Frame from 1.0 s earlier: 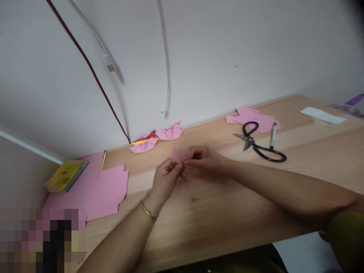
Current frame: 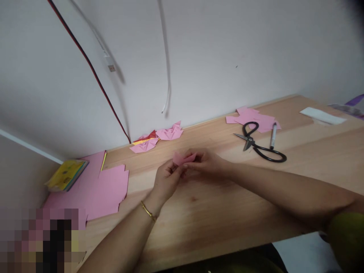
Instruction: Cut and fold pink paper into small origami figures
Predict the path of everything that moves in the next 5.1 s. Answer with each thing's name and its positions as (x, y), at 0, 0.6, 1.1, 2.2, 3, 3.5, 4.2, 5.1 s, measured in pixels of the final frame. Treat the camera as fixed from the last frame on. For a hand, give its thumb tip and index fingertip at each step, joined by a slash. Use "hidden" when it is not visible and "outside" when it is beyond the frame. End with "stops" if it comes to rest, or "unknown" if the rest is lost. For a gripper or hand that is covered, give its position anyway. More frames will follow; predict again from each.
right hand: (185, 166)/(183, 164) (186, 162)/(187, 165) (189, 162)/(184, 163) (188, 158)/(188, 154) (187, 162)/(186, 157) (188, 164)/(183, 147) (191, 167)/(188, 166) (189, 166)/(187, 166)

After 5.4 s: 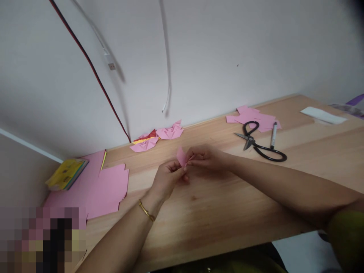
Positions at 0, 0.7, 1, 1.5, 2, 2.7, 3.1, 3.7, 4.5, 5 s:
small folded pink origami paper: (182, 158) (184, 158) (183, 158) (184, 157) (183, 157) (185, 155) (184, 154) (187, 154) (189, 164) (189, 165)
left hand: (189, 168)/(187, 171) (187, 167)/(185, 170) (187, 167)/(185, 168) (187, 166)/(184, 169) (187, 166)/(183, 170) (185, 162)/(183, 168) (186, 164)/(186, 164) (181, 161)/(182, 166) (182, 165)/(181, 168) (179, 163)/(180, 166)
right hand: (189, 164)/(188, 164) (189, 161)/(189, 161) (188, 161)/(190, 160) (188, 164)/(188, 157) (187, 162)/(185, 157) (187, 163)/(187, 161) (186, 160)/(186, 159) (186, 163)/(185, 162) (186, 164)/(186, 163) (186, 167)/(189, 167)

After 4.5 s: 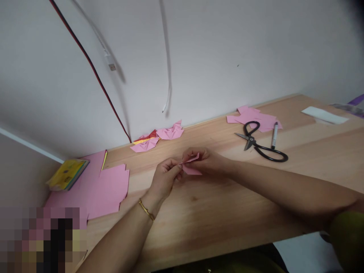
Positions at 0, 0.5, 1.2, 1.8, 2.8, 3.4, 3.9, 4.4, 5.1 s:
small folded pink origami paper: (189, 165) (189, 166) (191, 162) (190, 162) (188, 160) (186, 160) (184, 161) (183, 157) (187, 160)
left hand: (183, 165)/(181, 169) (179, 163)/(180, 166) (182, 163)/(182, 170) (183, 163)/(183, 169) (188, 168)/(189, 174) (186, 165)/(185, 172) (185, 164)/(186, 166) (185, 164)/(185, 166) (186, 169)/(187, 173)
right hand: (186, 165)/(186, 164) (187, 168)/(189, 167) (187, 164)/(188, 169) (185, 163)/(184, 161) (187, 167)/(189, 172) (187, 156)/(192, 166) (186, 161)/(189, 166) (187, 162)/(186, 165) (187, 165)/(188, 168)

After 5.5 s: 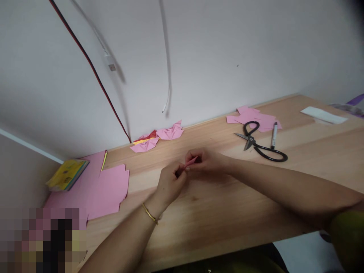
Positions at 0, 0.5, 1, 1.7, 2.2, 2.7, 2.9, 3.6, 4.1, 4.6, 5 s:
small folded pink origami paper: (189, 162) (185, 158) (183, 157) (183, 158) (182, 157) (181, 157) (181, 157) (183, 159) (181, 161) stops
left hand: (187, 169)/(186, 175) (184, 166)/(183, 170) (183, 164)/(182, 168) (186, 164)/(185, 164) (183, 164)/(183, 165) (184, 164)/(183, 163) (183, 163)/(182, 165) (183, 165)/(184, 167) (185, 165)/(185, 167) (179, 159)/(185, 164) (185, 164)/(184, 165)
right hand: (187, 169)/(188, 166) (186, 161)/(187, 163) (187, 155)/(190, 161) (186, 163)/(185, 166) (191, 145)/(193, 151) (190, 150)/(192, 158) (187, 163)/(184, 162) (186, 166)/(185, 168) (187, 169)/(183, 172) (186, 169)/(186, 175) (186, 167)/(186, 169)

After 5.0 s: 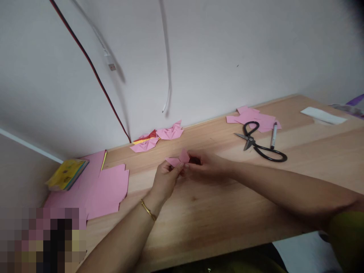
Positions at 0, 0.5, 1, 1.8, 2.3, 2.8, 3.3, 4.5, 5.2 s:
left hand: (185, 164)/(184, 165) (183, 163)/(182, 167) (179, 159)/(182, 166) (184, 163)/(183, 166) (184, 163)/(182, 163) (184, 164)/(184, 166) (183, 163)/(183, 167) (175, 158)/(181, 165) (183, 164)/(183, 165)

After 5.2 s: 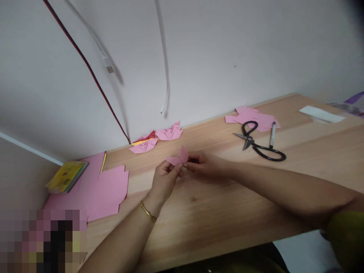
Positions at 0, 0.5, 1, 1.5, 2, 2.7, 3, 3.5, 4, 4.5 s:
small folded pink origami paper: (179, 158) (178, 161) (179, 157) (183, 160) (189, 161) (183, 158) (183, 158) (185, 161) (180, 157) (180, 158)
left hand: (183, 164)/(182, 165) (183, 165)/(183, 169) (183, 165)/(182, 162) (185, 166)/(183, 163) (184, 167)/(180, 163) (186, 166)/(185, 165) (186, 166)/(186, 165) (182, 164)/(182, 157) (178, 162)/(175, 154) (182, 167)/(182, 157)
right hand: (185, 166)/(183, 171) (185, 170)/(183, 176) (184, 165)/(183, 170) (186, 162)/(187, 162) (187, 156)/(184, 152) (188, 163)/(187, 164) (188, 164)/(187, 165) (188, 160)/(183, 156) (189, 165)/(181, 158) (189, 167)/(185, 167)

